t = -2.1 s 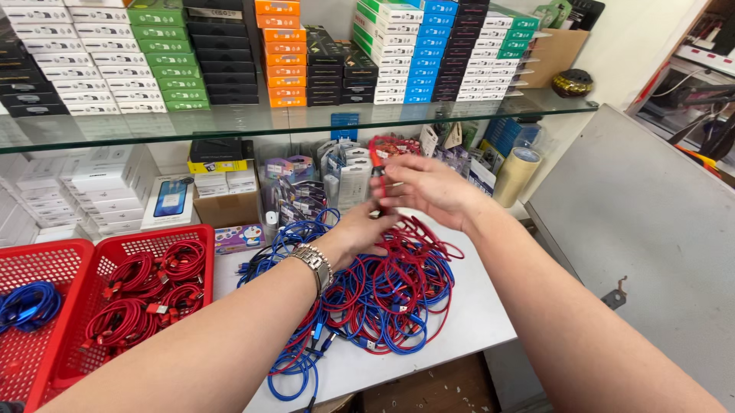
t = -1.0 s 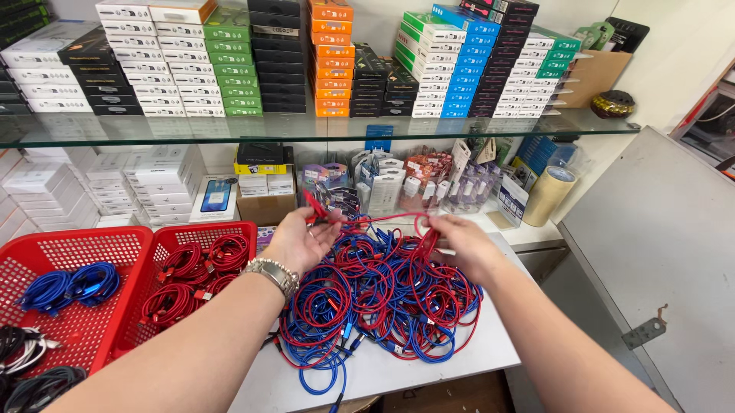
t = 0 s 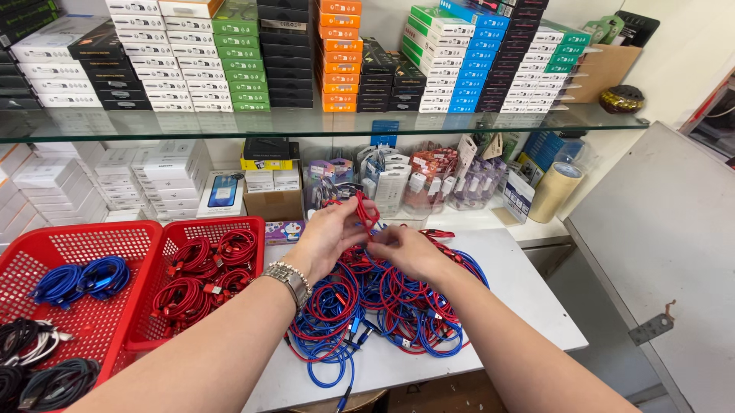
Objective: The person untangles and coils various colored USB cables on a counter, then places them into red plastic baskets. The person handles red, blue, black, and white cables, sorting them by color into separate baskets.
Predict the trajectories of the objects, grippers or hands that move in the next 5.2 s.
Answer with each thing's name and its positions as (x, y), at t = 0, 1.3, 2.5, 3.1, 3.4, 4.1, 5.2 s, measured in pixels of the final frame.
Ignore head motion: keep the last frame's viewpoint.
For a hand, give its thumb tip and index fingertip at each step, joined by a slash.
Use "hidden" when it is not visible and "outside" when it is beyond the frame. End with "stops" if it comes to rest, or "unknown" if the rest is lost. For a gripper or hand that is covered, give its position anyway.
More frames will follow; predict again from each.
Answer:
red multi-head USB cable: (365, 213) (378, 205) (400, 198) (398, 230) (416, 252) (446, 203) (439, 332)
left hand: (351, 198)/(369, 204) (335, 177)/(356, 186) (328, 195)/(345, 195) (372, 197)/(386, 201) (353, 210)/(362, 211) (413, 225)/(400, 226) (474, 262)/(454, 261)
right hand: (370, 250)/(375, 244) (386, 238)/(377, 239) (469, 189)/(465, 203) (410, 235)/(397, 245) (452, 268)/(444, 277) (478, 196)/(468, 200) (473, 217)/(465, 217)

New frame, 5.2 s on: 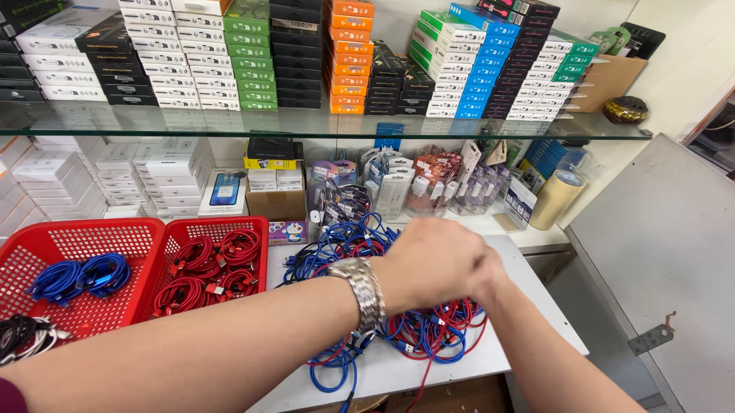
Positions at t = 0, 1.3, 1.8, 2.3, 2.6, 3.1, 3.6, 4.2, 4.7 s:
red multi-head USB cable: (442, 338) (401, 211) (427, 223) (406, 239) (408, 264) (415, 228) (362, 252) (381, 206) (408, 224)
left hand: (482, 270)/(461, 268) (398, 166)/(417, 175) (424, 214)/(430, 241) (419, 212)/(420, 227) (425, 261)/(408, 269) (413, 224)/(404, 234) (397, 224)/(392, 241) (374, 170)/(380, 172) (409, 210)/(409, 234)
right hand: (477, 223)/(469, 223) (393, 268)/(377, 283) (481, 199)/(472, 213) (420, 267)/(396, 278) (449, 265)/(438, 278) (440, 275)/(429, 288) (489, 265)/(483, 266) (473, 269)/(468, 283) (462, 221)/(448, 232)

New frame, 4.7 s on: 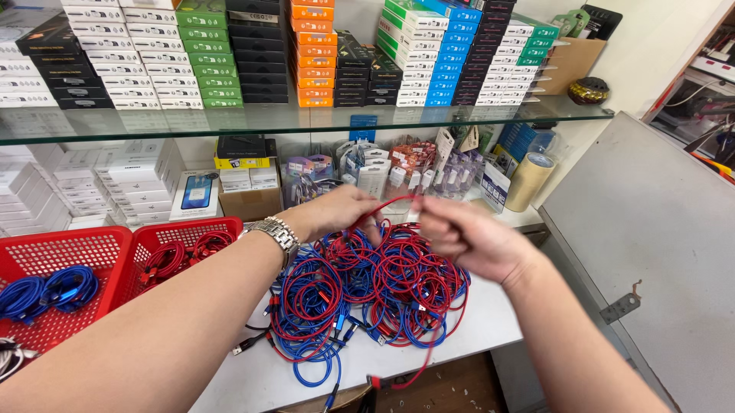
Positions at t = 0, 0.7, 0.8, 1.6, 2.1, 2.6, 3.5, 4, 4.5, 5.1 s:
red multi-head USB cable: (379, 211) (374, 200) (373, 234) (378, 213) (373, 227) (387, 226) (365, 226) (251, 245) (219, 279) (217, 284)
left hand: (380, 198)/(382, 221) (384, 193)/(378, 208) (389, 215)/(376, 237) (377, 184)/(383, 203) (383, 191)/(396, 213) (386, 222)/(387, 216) (354, 221)/(356, 201) (226, 241)/(240, 229) (194, 289)/(180, 280) (219, 255)/(207, 239)
right hand: (430, 203)/(418, 216) (378, 243)/(364, 251) (398, 231)/(395, 241) (394, 223)/(377, 219) (391, 216)/(382, 210) (401, 220)/(404, 207) (368, 221)/(370, 211) (272, 229)/(265, 227) (220, 259)/(217, 258) (246, 236)/(250, 235)

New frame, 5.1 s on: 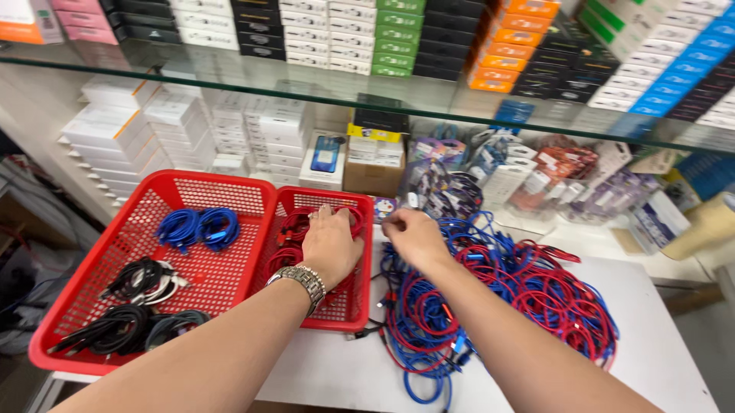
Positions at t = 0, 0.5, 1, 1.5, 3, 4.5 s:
blue multi-head USB cable: hidden (434, 374) (434, 374) (444, 373) (606, 233) (524, 193)
loosely looped red USB cable: (427, 312) (428, 310) (485, 261) (501, 288) (512, 310) (512, 310)
left hand: (358, 241)/(348, 221) (440, 267)/(431, 257) (443, 293)/(430, 272) (435, 356)/(404, 320) (545, 224)/(524, 213) (507, 176)/(519, 196)
right hand: (386, 227)/(387, 224) (470, 337)/(460, 314) (503, 245)/(504, 234) (519, 306)/(510, 292) (659, 243)/(621, 248) (558, 283)/(533, 250)

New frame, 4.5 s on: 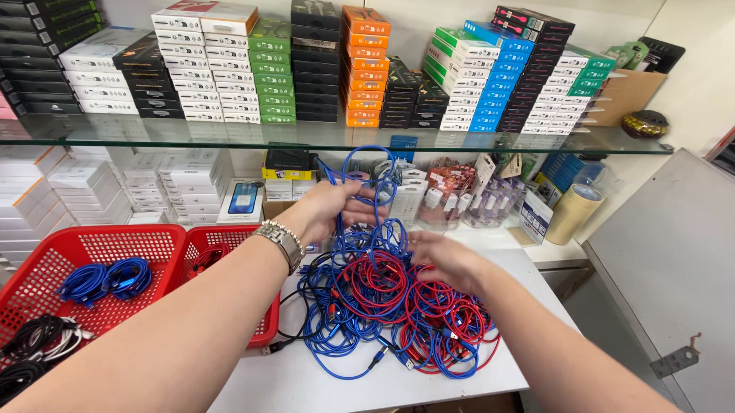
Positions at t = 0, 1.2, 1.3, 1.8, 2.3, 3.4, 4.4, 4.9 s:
blue multi-head USB cable: (365, 189) (330, 188) (336, 188) (327, 191) (383, 209) (398, 207) (399, 222) (386, 218)
left hand: (358, 180)/(374, 196) (323, 180)/(337, 190) (329, 177)/(344, 186) (317, 186)/(332, 193) (377, 194)/(393, 206) (387, 200)/(402, 216) (378, 194)/(391, 211) (404, 190)/(411, 222)
right hand: (414, 259)/(400, 239) (425, 288)/(423, 299) (417, 316)/(412, 315) (475, 242)/(461, 248) (402, 249)/(390, 255) (419, 232)/(423, 216) (430, 231)/(417, 243) (443, 251)/(449, 217)

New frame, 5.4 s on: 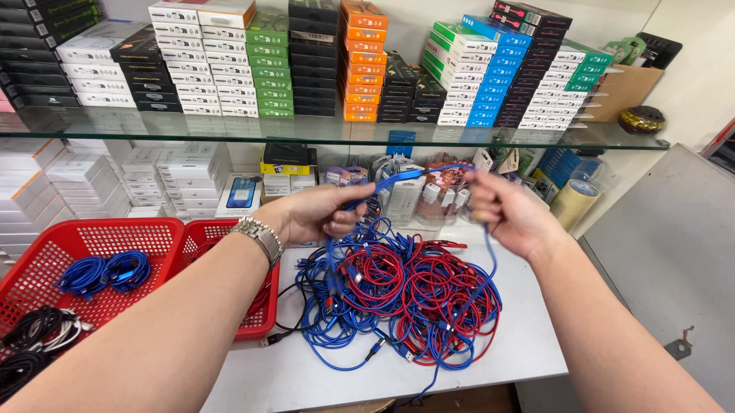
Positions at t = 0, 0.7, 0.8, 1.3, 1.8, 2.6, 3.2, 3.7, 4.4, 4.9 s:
blue multi-head USB cable: (402, 178) (376, 207) (391, 193) (396, 184) (399, 217) (395, 224) (374, 194) (415, 262) (343, 216) (351, 214)
left hand: (369, 187)/(357, 209) (372, 180)/(381, 193) (380, 193)/(389, 207) (382, 147)/(398, 154) (402, 194)/(410, 217) (395, 221)/(403, 233) (376, 150)/(387, 154) (375, 265)/(361, 254) (347, 183)/(343, 194) (353, 210)/(347, 229)
right hand: (486, 176)/(472, 184) (410, 206)/(380, 213) (463, 165)/(431, 168) (394, 257)/(387, 272) (472, 177)/(462, 187) (470, 186)/(453, 193) (395, 266)/(377, 279) (441, 274)/(429, 271) (478, 261)/(476, 266) (402, 237)/(395, 252)

